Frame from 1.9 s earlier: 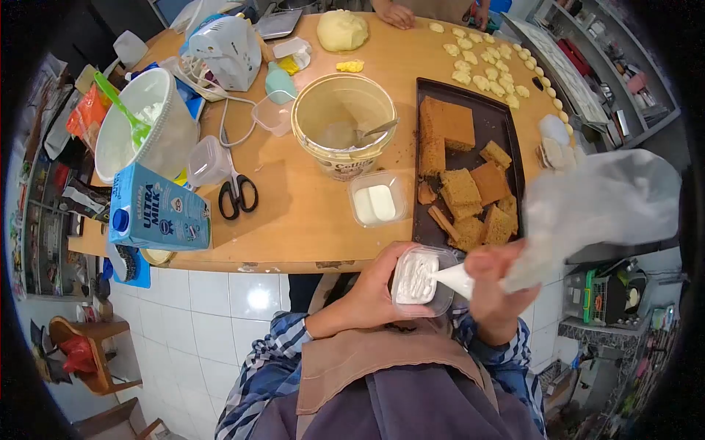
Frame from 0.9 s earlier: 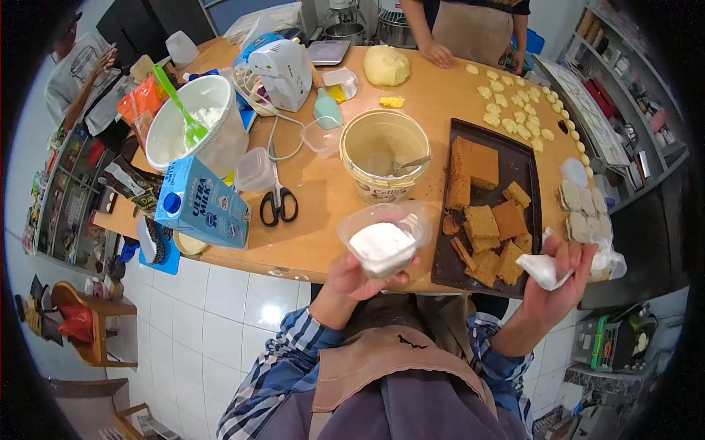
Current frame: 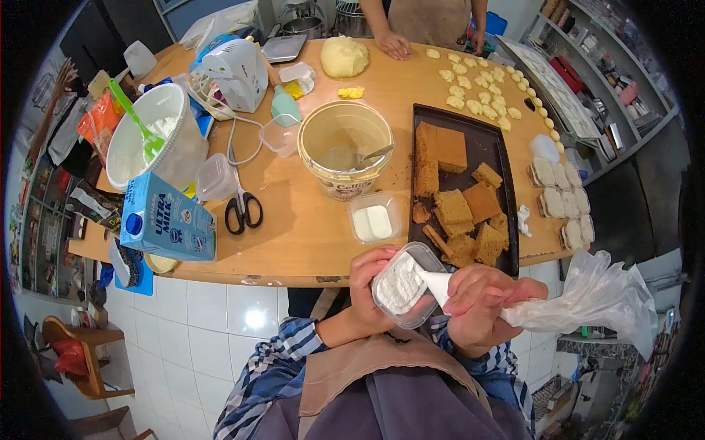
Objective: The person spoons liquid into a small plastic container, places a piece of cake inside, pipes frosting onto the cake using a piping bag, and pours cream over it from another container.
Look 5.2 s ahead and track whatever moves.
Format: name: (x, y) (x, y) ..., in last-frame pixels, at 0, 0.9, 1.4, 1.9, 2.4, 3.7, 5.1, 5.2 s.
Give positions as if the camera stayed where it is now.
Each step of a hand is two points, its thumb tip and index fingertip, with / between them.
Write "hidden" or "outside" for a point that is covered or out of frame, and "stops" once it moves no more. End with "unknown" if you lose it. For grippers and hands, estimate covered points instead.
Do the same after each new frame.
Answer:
piping bag of white frosting: (540, 311) (521, 314) (517, 301) (531, 315) (522, 287) (516, 296) (501, 266) (499, 265)
left hand: (429, 296)/(389, 265) (428, 297)/(392, 275) (431, 301)/(397, 273) (432, 311)/(400, 260) (432, 313)/(412, 264) (430, 319)/(420, 268) (419, 322)/(414, 253) (419, 323)/(413, 254)
right hand: (492, 296)/(508, 290) (460, 289)/(485, 292) (448, 274)/(476, 279) (468, 288)/(498, 287) (433, 293)/(469, 280) (420, 302)/(460, 291) (416, 287)/(443, 275) (412, 286)/(440, 275)

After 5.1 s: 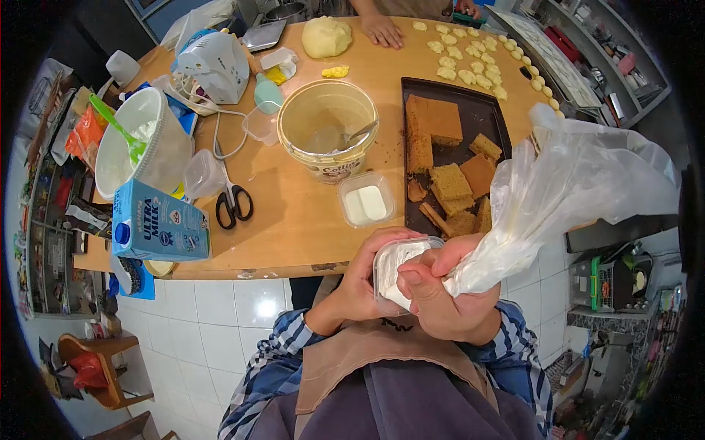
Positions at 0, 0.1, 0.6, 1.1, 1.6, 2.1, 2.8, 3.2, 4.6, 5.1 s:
small clear plastic container with frosted cake: (397, 273) (395, 273) (400, 271) (401, 277) (401, 276) (386, 265) (374, 281) (376, 282) (384, 275) (386, 273)
piping bag of white frosting: (501, 251) (498, 250) (513, 243) (477, 206) (462, 193) (500, 184) (435, 192) (444, 194) (431, 184) (432, 178)
left hand: (417, 311)/(405, 236) (417, 311)/(405, 237) (412, 312)/(400, 232) (411, 313)/(402, 226) (406, 312)/(398, 221) (365, 289)/(387, 226) (348, 278)/(388, 227) (344, 280)/(389, 231) (357, 270)/(395, 234) (355, 267)/(395, 233)
right hand: (404, 277)/(434, 263) (400, 277)/(430, 263) (422, 267)/(451, 256) (408, 265)/(431, 255) (405, 268)/(421, 238) (425, 233)/(451, 227) (374, 261)/(391, 250) (374, 265)/(389, 240) (387, 256)/(400, 217) (395, 245)/(402, 219)

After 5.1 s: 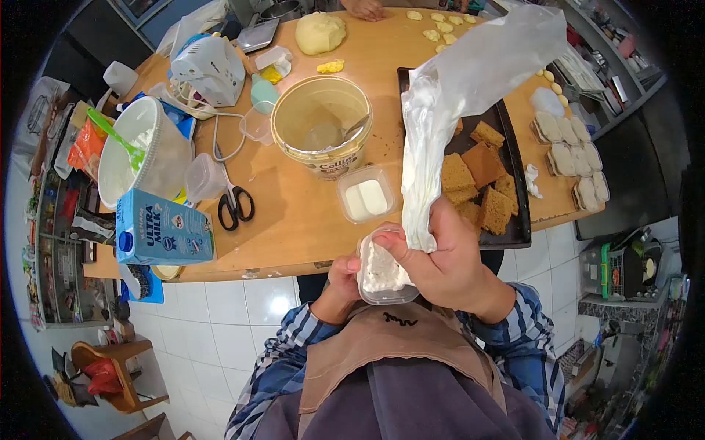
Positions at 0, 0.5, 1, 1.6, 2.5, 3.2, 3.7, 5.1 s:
small clear plastic container with frosted cake: (386, 269) (390, 263) (390, 262) (384, 267) (380, 254) (212, 320) (219, 303) (322, 264)
piping bag of white frosting: (425, 170) (461, 159) (461, 163) (452, 174) (541, 180) (238, 208) (268, 193) (270, 195)
left hand: (353, 265)/(395, 227) (348, 260)/(396, 231) (339, 255)/(395, 233) (342, 250)/(396, 236) (341, 241)/(395, 226) (188, 330)/(214, 291) (193, 314)/(219, 277) (279, 268)/(322, 235)
right hand: (390, 242)/(395, 215) (394, 227)/(414, 213) (394, 227)/(416, 214) (387, 236)/(404, 218) (489, 169)/(493, 174) (234, 232)/(244, 235) (252, 235)/(260, 212) (533, 226)/(537, 212)

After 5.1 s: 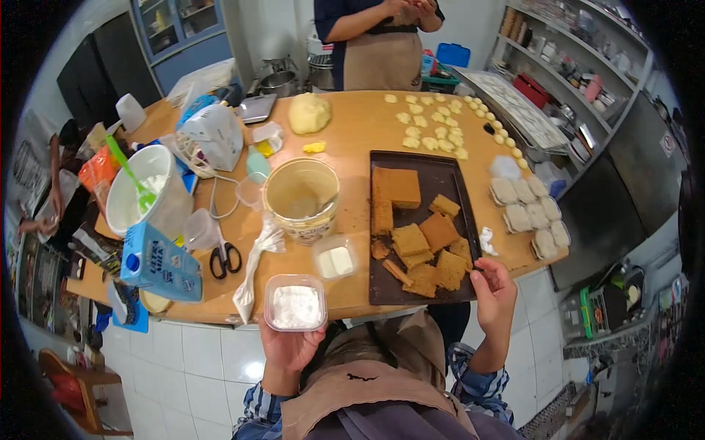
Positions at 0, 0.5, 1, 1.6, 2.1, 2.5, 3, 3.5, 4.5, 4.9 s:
small clear plastic container with frosted cake: (295, 304) (299, 299) (288, 298) (290, 300) (290, 299) (294, 293) (332, 294) (339, 293) (297, 301) (295, 301)
larger square slice of sponge cake: (410, 240) (410, 240) (406, 237) (401, 235) (414, 232) (455, 227) (365, 276) (380, 268) (409, 227) (409, 227)
left hand: (261, 303)/(297, 281) (261, 294)/(297, 276) (258, 292)/(285, 276) (258, 291)/(289, 277) (259, 291)/(287, 278) (259, 289)/(293, 272) (310, 296)/(344, 274) (309, 296)/(341, 273) (259, 295)/(306, 275) (257, 295)/(304, 276)
right hand: (475, 274)/(480, 262) (427, 245)/(435, 235) (409, 238)/(424, 230) (399, 226)/(416, 217) (417, 222)/(430, 203) (462, 218)/(474, 198) (370, 265)/(377, 225) (384, 258)/(395, 220) (406, 264)/(418, 251) (403, 259)/(410, 247)

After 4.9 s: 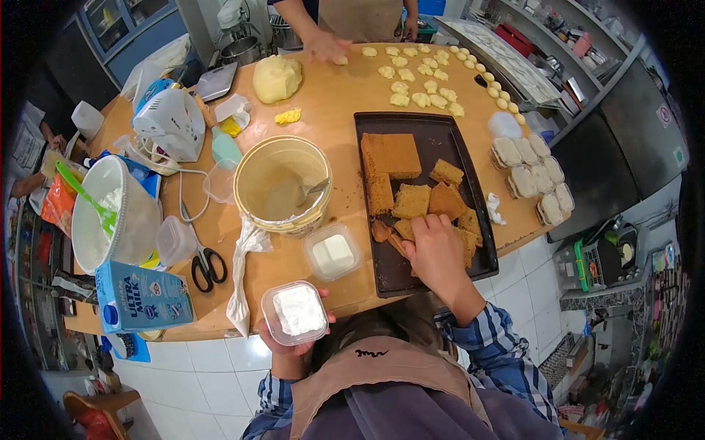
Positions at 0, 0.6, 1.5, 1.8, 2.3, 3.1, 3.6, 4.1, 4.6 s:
small clear plastic container with frosted cake: (295, 312) (295, 314) (296, 313) (296, 314) (301, 312) (333, 316) (335, 315) (335, 314) (323, 317)
square slice of sponge cake: (405, 229) (408, 225) (381, 267) (383, 270) (392, 274) (327, 322) (326, 323) (320, 326) (305, 332)
left hand: (252, 315)/(300, 281) (250, 317)/(301, 281) (252, 318)/(302, 281) (252, 318)/(301, 282) (260, 321)/(307, 283) (292, 324)/(343, 284) (297, 324)/(339, 284) (295, 327)/(335, 285) (283, 329)/(326, 283)
right hand: (410, 245)/(418, 230) (422, 236)/(421, 222) (405, 268)/(402, 239) (396, 277)/(385, 237) (405, 275)/(405, 256) (346, 312)/(338, 286) (343, 316)/(336, 292) (336, 320)/(328, 286) (344, 313)/(327, 277)

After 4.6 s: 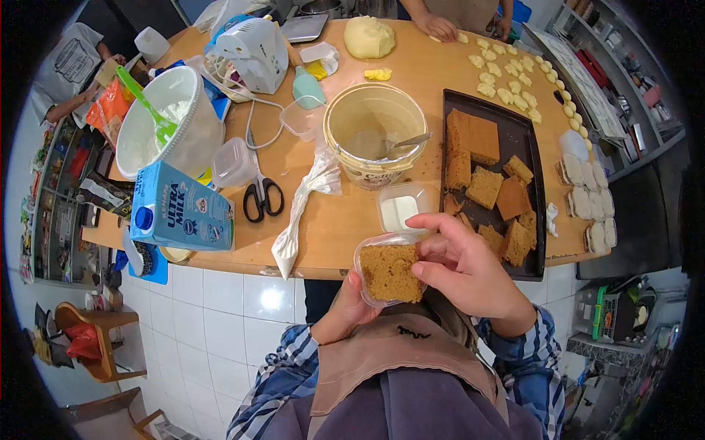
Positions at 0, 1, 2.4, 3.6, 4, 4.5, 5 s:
small clear plastic container with frosted cake: (388, 271) (387, 267) (381, 266) (405, 234) (406, 239) (407, 237) (411, 233)
square slice of sponge cake: (390, 273) (388, 269) (381, 265) (406, 233) (414, 234) stops
left hand: (346, 272)/(395, 239) (346, 270)/(389, 237) (333, 268)/(388, 237) (332, 221)/(410, 210) (354, 219)/(425, 217) (356, 216)/(426, 217) (349, 212)/(425, 214)
right hand: (420, 268)/(412, 227) (414, 259)/(406, 223) (436, 278)/(441, 235) (429, 280)/(438, 255) (425, 288)/(438, 261) (425, 287)/(435, 242) (458, 276)/(459, 226)

